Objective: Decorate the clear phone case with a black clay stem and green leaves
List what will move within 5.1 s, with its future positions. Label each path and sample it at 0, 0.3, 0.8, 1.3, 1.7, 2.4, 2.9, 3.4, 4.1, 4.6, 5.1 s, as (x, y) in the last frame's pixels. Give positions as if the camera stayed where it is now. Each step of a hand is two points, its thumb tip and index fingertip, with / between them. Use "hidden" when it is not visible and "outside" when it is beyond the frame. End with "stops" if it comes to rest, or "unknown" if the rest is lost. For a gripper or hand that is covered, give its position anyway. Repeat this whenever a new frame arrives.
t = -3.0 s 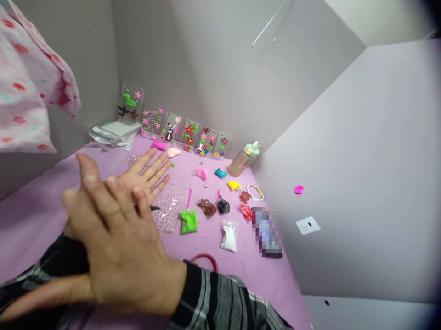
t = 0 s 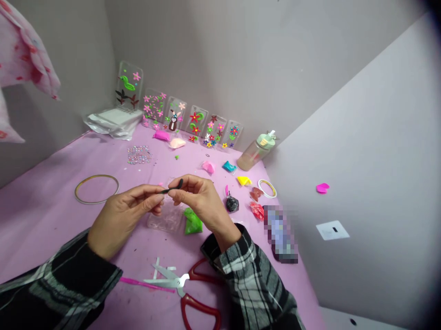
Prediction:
black clay strip: (172, 189) (173, 189) (173, 190) (166, 192) (166, 192) (169, 189) (175, 197) stops
left hand: (166, 195)/(165, 193) (166, 191)/(158, 195) (164, 190)/(157, 193) (163, 194)/(156, 191) (158, 190)/(156, 198) (161, 190)/(154, 192) (168, 206)/(164, 208) (168, 210)/(167, 212) (167, 214)/(166, 216) stops
right hand: (159, 195)/(170, 189) (163, 189)/(172, 193) (157, 197)/(165, 190) (155, 193)/(165, 191) (161, 189)/(164, 195) (171, 185)/(175, 183) (172, 182)/(183, 186) (176, 187)/(176, 187) (180, 189)/(179, 191) (184, 189)/(181, 190) (180, 187)/(180, 190)

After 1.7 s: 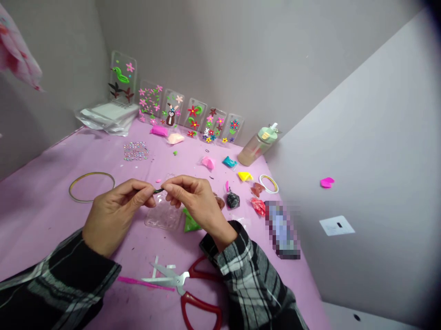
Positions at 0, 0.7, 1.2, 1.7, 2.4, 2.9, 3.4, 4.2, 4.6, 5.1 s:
black clay strip: (161, 190) (164, 186) (171, 194) (171, 194) (172, 197) (173, 196) (172, 197) (169, 201) (168, 203) (167, 207)
left hand: (154, 187)/(152, 195) (158, 187)/(151, 189) (166, 204)/(161, 205) (166, 208)/(165, 209) (166, 211)/(164, 214) (164, 211)/(163, 214) (164, 211)/(162, 214) (163, 212)/(160, 212) (160, 205)/(152, 207) (158, 218)/(147, 214)
right hand: (156, 187)/(161, 192) (167, 181)/(172, 180) (170, 179)/(181, 183) (175, 184)/(175, 183) (179, 185)/(178, 187) (183, 185)/(180, 187) (179, 184)/(179, 187) (168, 186)/(168, 193) (168, 192)/(169, 198) (162, 198)/(165, 206)

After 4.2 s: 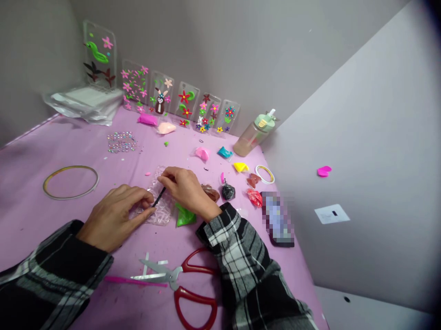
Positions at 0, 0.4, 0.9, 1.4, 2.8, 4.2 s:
left hand: (153, 207)/(150, 206) (149, 200)/(141, 202) (148, 213)/(136, 209) (145, 202)/(133, 204) (116, 178)/(121, 177) (155, 174)/(153, 174)
right hand: (158, 179)/(159, 187) (158, 185)/(160, 192) (152, 192)/(156, 200) (151, 193)/(151, 200) (156, 122)/(159, 126) (222, 223)/(215, 242)

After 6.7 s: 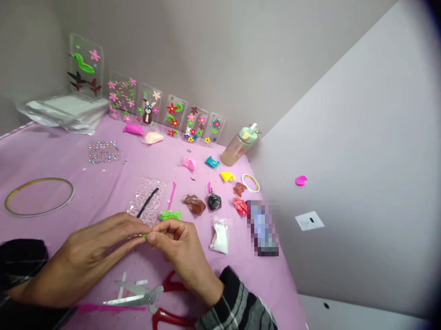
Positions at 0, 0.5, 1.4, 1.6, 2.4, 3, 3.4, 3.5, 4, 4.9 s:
small green clay piece: (144, 236) (145, 235) (132, 218) (131, 217) (129, 212) (137, 221) (142, 228) (146, 235) (146, 236) (134, 229)
small green clay piece: hidden hidden (163, 228) (162, 229) (161, 228) (155, 228) (153, 233) (153, 234) (154, 238) (155, 247)
left hand: (137, 239)/(155, 231) (142, 232)/(136, 241) (140, 221)/(136, 215) (133, 205)/(124, 234) (132, 206)/(134, 216) (136, 211)/(132, 218) (148, 230)/(146, 231) (149, 235)/(152, 229) (147, 236)/(149, 242) (149, 231)/(135, 238)
right hand: (138, 235)/(148, 241) (140, 236)/(150, 244) (144, 228)/(151, 230) (144, 229)/(149, 229) (146, 229)/(148, 230) (150, 225)/(151, 226) (148, 228)/(156, 228) (148, 228)/(158, 228) (142, 234)/(157, 233) (152, 238)/(151, 244)

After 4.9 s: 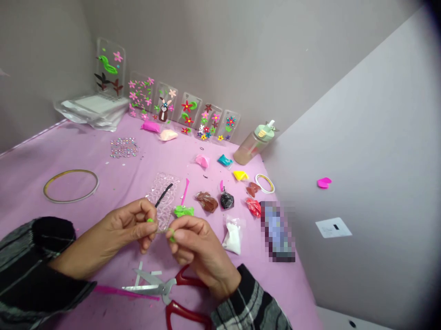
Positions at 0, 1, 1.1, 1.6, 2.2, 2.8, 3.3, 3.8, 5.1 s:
small green clay piece: (150, 221) (151, 213) (152, 212) (155, 214) (157, 217) (158, 216) (157, 215) (155, 214) (153, 223)
small green clay piece: (172, 239) (176, 229) (169, 224) (165, 224) hidden hidden (182, 229) (183, 225) (173, 226)
small pink clay piece: hidden hidden hidden hidden (181, 239) (178, 237) (176, 235) (179, 226) (167, 225)
left hand: (166, 223)/(151, 230) (156, 205)/(149, 219) (160, 211)/(158, 209) (161, 213)/(157, 215) (158, 216)/(159, 217) (158, 216)/(159, 217) (159, 216)/(159, 216) (159, 214)/(158, 214) (163, 225)/(165, 228)
right hand: (170, 230)/(167, 236) (175, 214)/(172, 228) (168, 221)/(169, 225) (167, 222)/(166, 228) (171, 228)/(169, 222) (168, 227)/(173, 228) (174, 232)/(173, 220) (184, 208)/(167, 218) (173, 212)/(160, 220)

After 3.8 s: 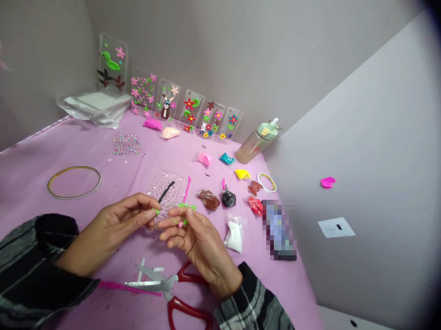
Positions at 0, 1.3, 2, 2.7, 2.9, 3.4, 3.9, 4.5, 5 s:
small green clay piece: (157, 212) (155, 220) (149, 213) (152, 219) (154, 222) (155, 219) (151, 218) (149, 214) (148, 210)
small green clay piece: (185, 223) (174, 224) (177, 223) (180, 221) stops
small pink clay piece: (181, 224) (169, 222) (163, 216) (165, 219) (166, 221) (165, 221) (163, 223) (168, 222) (168, 223)
left hand: (161, 211)/(159, 212) (165, 223)/(167, 226) (163, 214)/(157, 222) (162, 220)/(163, 229) (163, 220)/(164, 230) (160, 220)/(166, 223) (164, 217)/(160, 228) (160, 212)/(157, 221) (161, 213)/(156, 220)
right hand: (186, 206)/(168, 215) (175, 210)/(162, 218) (177, 209)/(169, 216) (162, 221)/(164, 221) (162, 220)/(165, 222) (165, 219)/(166, 221) (163, 222)/(166, 223) (169, 217)/(172, 221) (167, 217)/(170, 222)

